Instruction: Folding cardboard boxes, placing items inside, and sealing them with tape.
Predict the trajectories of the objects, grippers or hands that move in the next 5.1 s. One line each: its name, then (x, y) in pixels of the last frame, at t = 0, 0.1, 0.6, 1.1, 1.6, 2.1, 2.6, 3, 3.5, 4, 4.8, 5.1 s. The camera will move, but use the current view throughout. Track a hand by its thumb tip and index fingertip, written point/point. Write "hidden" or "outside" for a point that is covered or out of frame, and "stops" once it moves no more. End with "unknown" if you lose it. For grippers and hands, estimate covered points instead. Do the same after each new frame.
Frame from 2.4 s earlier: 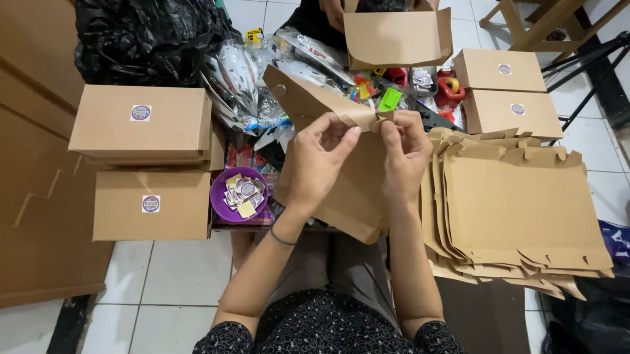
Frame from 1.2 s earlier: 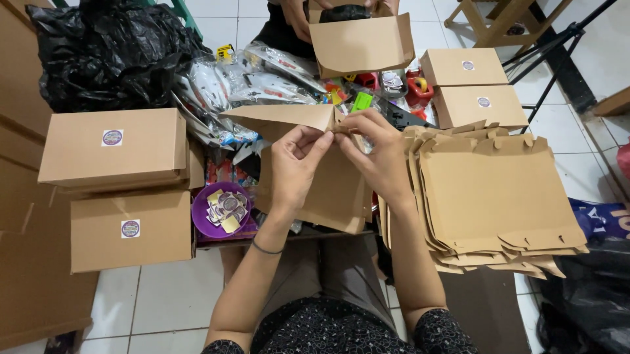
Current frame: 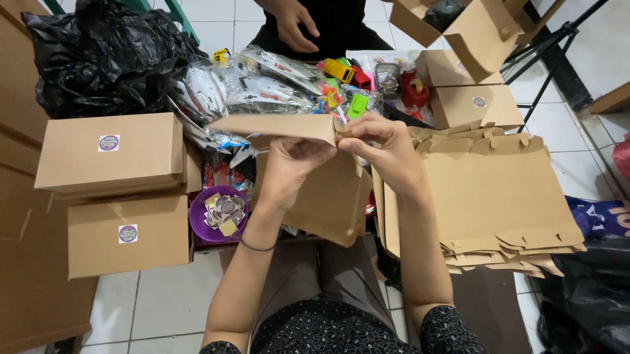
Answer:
brown cardboard box being folded: (315, 172) (310, 172) (289, 164) (309, 163) (319, 167) (315, 168) (273, 166) (239, 176) (237, 175) (235, 176) (240, 173) (255, 169)
left hand: (337, 152)/(327, 137) (334, 149)/(327, 139) (322, 146)/(324, 140) (189, 156)/(227, 137) (219, 135)/(234, 133) (263, 159)/(249, 128) (292, 151)/(274, 135) (283, 144)/(277, 137) (280, 139)/(279, 139) (291, 139)/(283, 127) (298, 129)/(302, 123) (310, 133)/(300, 121)
right hand: (338, 143)/(342, 142) (337, 143)/(342, 142) (337, 138)/(338, 135) (408, 130)/(427, 140) (422, 145)/(442, 169) (424, 156)/(447, 156) (256, 113)/(260, 111) (265, 127)/(270, 127) (271, 115)/(271, 118) (281, 119)/(278, 120) (306, 123)/(300, 122) (327, 108)/(316, 106)

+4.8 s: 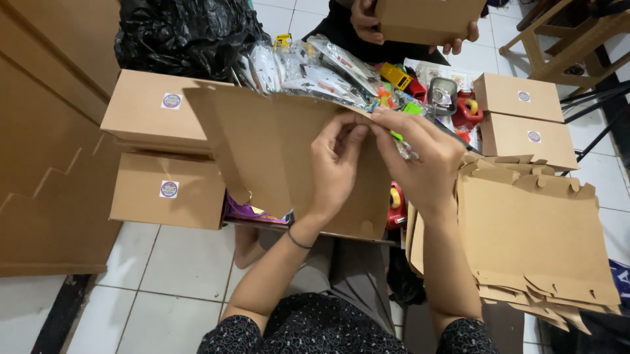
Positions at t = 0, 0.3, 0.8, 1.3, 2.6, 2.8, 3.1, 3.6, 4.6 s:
brown cardboard box being folded: (300, 157) (316, 157) (326, 148) (334, 148) (314, 166) (315, 166) (315, 165) (312, 182) (333, 177)
left hand: (364, 127)/(369, 123) (375, 134)/(367, 121) (315, 120)/(325, 120) (359, 136)/(351, 129) (378, 156)/(363, 142) (370, 159)/(358, 144) (330, 169)/(324, 155) (325, 182)/(319, 163) (385, 211)/(372, 173)
right hand: (377, 124)/(373, 121) (403, 113)/(394, 109) (423, 135)/(416, 135) (392, 124)/(398, 125) (376, 127)/(384, 127) (383, 127)/(391, 126) (387, 134)/(393, 132) (387, 145)/(388, 142) (393, 121)/(386, 117)

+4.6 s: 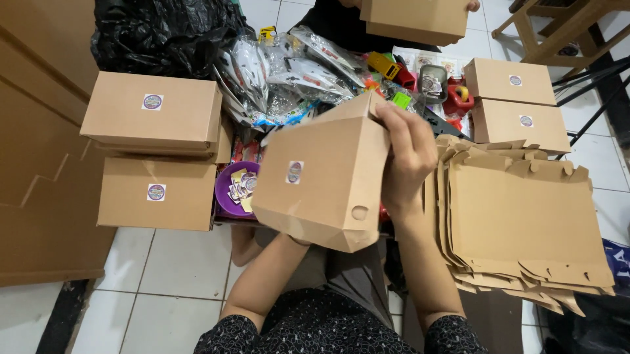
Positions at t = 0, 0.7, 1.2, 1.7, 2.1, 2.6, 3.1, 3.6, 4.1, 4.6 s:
brown cardboard box being folded: (323, 172) (344, 146) (334, 164) (347, 165) (349, 166) (346, 164) (344, 165) (332, 155) (328, 127) (338, 120)
left hand: (376, 203)/(363, 166) (298, 146)/(332, 128) (347, 155)/(344, 146) (348, 144)/(346, 137) (348, 147)/(346, 145) (349, 144)/(347, 143) (353, 147)/(349, 138) (343, 141)/(342, 137) (355, 97)/(353, 85) (355, 88)/(351, 71)
right hand: (379, 113)/(372, 109) (405, 104)/(403, 104) (372, 134)/(354, 130) (356, 144)/(358, 141) (355, 138)/(360, 140) (355, 135)/(359, 139) (357, 143)/(361, 137) (352, 134)/(350, 128) (362, 91)/(363, 75) (382, 72)/(379, 58)

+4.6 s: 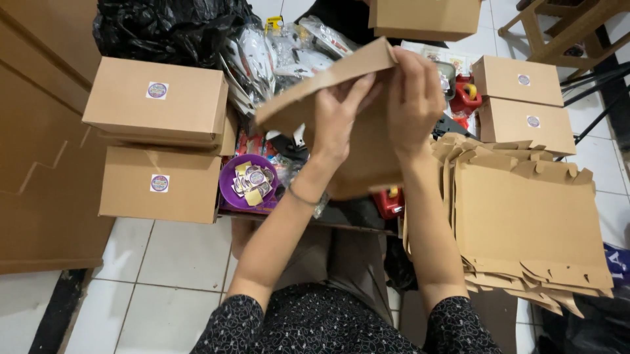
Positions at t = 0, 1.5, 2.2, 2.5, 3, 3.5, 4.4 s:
brown cardboard box being folded: (349, 113) (381, 122) (376, 123) (378, 121) (375, 132) (374, 133) (358, 131)
left hand: (368, 81)/(365, 63) (338, 121)/(348, 93) (330, 95)/(342, 98) (336, 97)/(349, 99) (357, 118)/(360, 110) (355, 120)/(359, 110) (348, 112)/(353, 107)
right hand: (398, 65)/(397, 50) (342, 118)/(326, 79) (347, 124)/(347, 115) (348, 113)/(349, 94) (357, 94)/(358, 86) (361, 94)/(362, 94) (363, 102)/(361, 91)

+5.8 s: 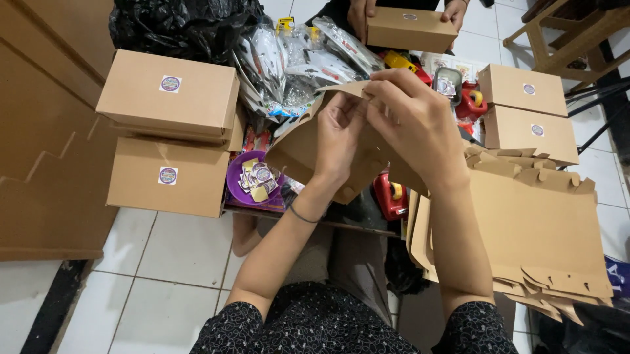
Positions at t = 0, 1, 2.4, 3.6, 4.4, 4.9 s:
brown cardboard box being folded: (346, 143) (349, 137) (361, 143) (383, 118) (369, 123) (356, 118)
left hand: (367, 108)/(370, 98) (327, 87)/(342, 52) (291, 83)/(280, 50) (315, 106)/(317, 93) (305, 121)/(303, 108) (288, 113)/(289, 101)
right hand: (372, 102)/(370, 87) (396, 110)/(401, 59) (447, 92)/(450, 77) (419, 134)/(414, 129) (409, 137)/(415, 132) (356, 186)/(402, 141)

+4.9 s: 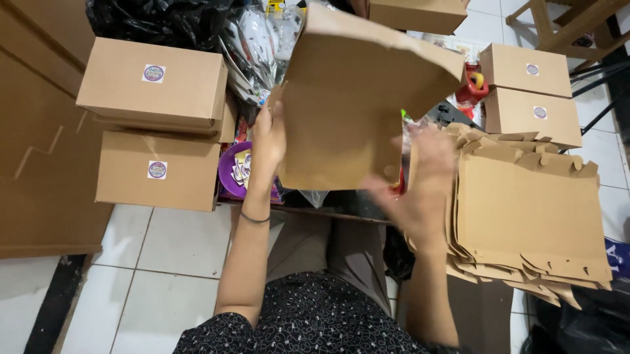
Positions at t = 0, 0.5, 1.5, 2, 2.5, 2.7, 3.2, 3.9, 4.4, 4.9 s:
brown cardboard box being folded: (354, 103) (337, 136) (338, 142) (334, 146) (351, 144) (354, 138) (384, 145) (332, 142) (352, 143) (348, 144)
left hand: (281, 99)/(282, 86) (322, 163)/(300, 119) (319, 209)/(313, 211) (284, 174)/(275, 167) (288, 159)/(292, 153) (290, 148)/(294, 142) (344, 124)/(352, 119) (384, 121)/(361, 102) (346, 124)/(351, 114) (357, 133)/(358, 120)
right hand: (354, 176)/(403, 128) (347, 199)/(343, 205) (351, 205)/(346, 203) (382, 155)/(390, 154) (306, 132)/(291, 132) (314, 123)/(308, 125) (354, 123)/(355, 131) (371, 106)/(367, 97) (382, 108)/(376, 97) (378, 110)/(375, 100)

